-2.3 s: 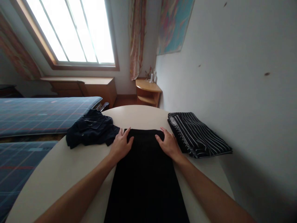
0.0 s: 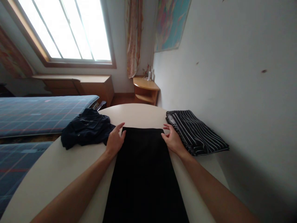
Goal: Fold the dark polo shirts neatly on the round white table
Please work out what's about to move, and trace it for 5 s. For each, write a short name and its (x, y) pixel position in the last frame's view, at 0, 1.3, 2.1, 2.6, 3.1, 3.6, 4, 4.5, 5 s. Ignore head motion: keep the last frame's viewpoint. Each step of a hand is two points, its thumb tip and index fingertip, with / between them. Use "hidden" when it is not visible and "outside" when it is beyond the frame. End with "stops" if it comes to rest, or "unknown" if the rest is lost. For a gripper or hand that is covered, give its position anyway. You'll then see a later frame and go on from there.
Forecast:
black folded garment: (144, 170) (143, 158) (142, 164) (134, 162) (133, 162) (133, 161) (134, 163) (136, 163) (141, 163)
left hand: (126, 130)/(126, 123) (149, 165)/(150, 147) (150, 207)/(157, 188) (147, 169)/(145, 159) (155, 192)/(158, 157) (154, 182)/(156, 180) (154, 174)/(153, 161) (152, 167)/(147, 147) (145, 156)/(140, 139)
right hand: (162, 133)/(163, 124) (155, 144)/(151, 139) (156, 139)/(156, 135) (162, 139)/(167, 142) (160, 139)/(164, 142) (162, 138)/(165, 142) (161, 140)/(166, 142) (161, 139)/(160, 135) (168, 134)/(161, 132)

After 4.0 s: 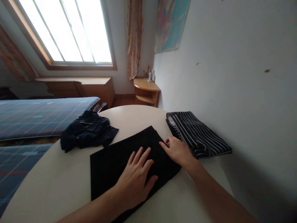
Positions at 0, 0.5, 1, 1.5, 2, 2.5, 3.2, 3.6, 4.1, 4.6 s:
black folded garment: (134, 166) (135, 166) (141, 166) (143, 164) (146, 157) (137, 163) (141, 157) (150, 144) (150, 145) (151, 148)
left hand: (153, 178)/(152, 164) (151, 171)/(147, 149) (144, 159)/(139, 142) (141, 152)/(139, 140) (130, 143)/(132, 140) (107, 134)/(116, 134) (120, 136)/(120, 137) (126, 144)/(129, 137) (126, 150)/(129, 139) (121, 151)/(126, 151)
right hand: (161, 142)/(166, 145) (161, 142)/(160, 137) (168, 137)/(161, 134) (168, 133)/(162, 130) (169, 126)/(163, 123) (142, 134)/(136, 132) (123, 175)/(116, 162) (147, 157)/(144, 153) (147, 149)/(148, 150) (160, 172)/(152, 158)

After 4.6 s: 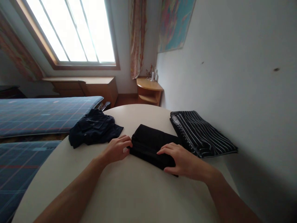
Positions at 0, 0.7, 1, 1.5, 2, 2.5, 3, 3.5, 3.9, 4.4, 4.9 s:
black folded garment: (155, 146) (149, 134) (149, 135) (150, 136) (149, 136) (149, 137) (149, 141) (151, 151) (154, 158) stops
left hand: (127, 148)/(131, 149) (125, 140)/(128, 138) (127, 138)/(129, 137) (126, 143)/(127, 142) (131, 142)/(133, 135) (130, 141)/(132, 139) (140, 156)/(146, 153) (141, 147)/(138, 151) (138, 147)/(133, 140) (139, 149)/(135, 149) (139, 150)/(141, 142)
right hand: (165, 169)/(157, 155) (171, 151)/(164, 140) (168, 148)/(166, 148) (171, 150)/(169, 151) (167, 143)/(165, 139) (161, 149)/(161, 145) (154, 160)/(157, 157) (158, 149)/(154, 141) (164, 147)/(167, 152) (165, 144)/(170, 150) (166, 144)/(169, 148)

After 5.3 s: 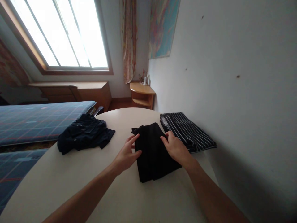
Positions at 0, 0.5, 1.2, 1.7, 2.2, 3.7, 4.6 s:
black folded garment: (153, 151) (189, 122) (185, 129) stops
navy polo shirt: (85, 134) (85, 134) (85, 134) (85, 134) (83, 134) (127, 149) (125, 153)
left hand: (142, 151)/(141, 135) (178, 122)/(169, 109) (172, 133)/(168, 122) (127, 141)/(129, 133) (111, 134)/(105, 130) (117, 129)/(115, 125) (113, 127)/(112, 124)
right hand: (162, 136)/(164, 136) (195, 108)/(198, 108) (176, 118)/(178, 115) (173, 120)/(173, 117) (146, 133)/(145, 131) (141, 129)/(142, 131) (145, 129)/(148, 122)

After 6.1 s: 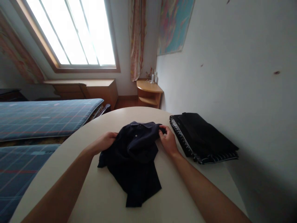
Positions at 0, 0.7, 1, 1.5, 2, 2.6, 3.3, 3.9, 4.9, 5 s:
navy polo shirt: (134, 158) (131, 158) (130, 158) (126, 158) (126, 157) (123, 157) (120, 156) (113, 153) (114, 154) (114, 155)
left hand: (121, 142)/(122, 143) (104, 131)/(102, 132) (115, 129)/(112, 123) (124, 140)/(120, 130) (129, 140)/(130, 137) (114, 131)/(113, 131) (111, 133)/(109, 133) (116, 131)/(114, 131) (130, 145)/(135, 137) (129, 147)/(136, 137)
right hand: (159, 129)/(159, 127) (163, 129)/(158, 127) (157, 134)/(158, 125) (156, 130)/(157, 125) (154, 132)/(157, 124) (153, 136)/(156, 124) (158, 136)/(156, 136) (151, 138)/(148, 129) (149, 143)/(146, 139) (146, 149)/(142, 146)

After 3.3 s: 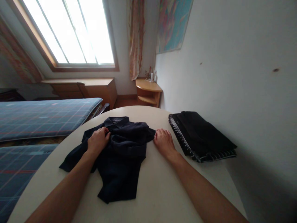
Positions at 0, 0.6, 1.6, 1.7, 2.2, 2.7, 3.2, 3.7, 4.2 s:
navy polo shirt: (118, 155) (111, 152) (112, 153) (113, 154) (115, 156) (116, 156) (116, 156) (113, 157) (123, 164)
left hand: (110, 132)/(108, 132) (115, 130)/(112, 130) (128, 144)/(134, 136) (128, 146)/(134, 136) (128, 148)/(139, 141) (126, 143)/(134, 137) (126, 141)/(127, 132) (123, 146)/(123, 132) (133, 166)/(141, 148)
right hand: (156, 135)/(155, 135) (150, 137)/(146, 128) (148, 142)/(144, 138) (144, 148)/(141, 145) (144, 141)/(141, 135) (160, 126)/(159, 127) (152, 132)/(153, 128) (143, 144)/(148, 146) (145, 138)/(148, 137)

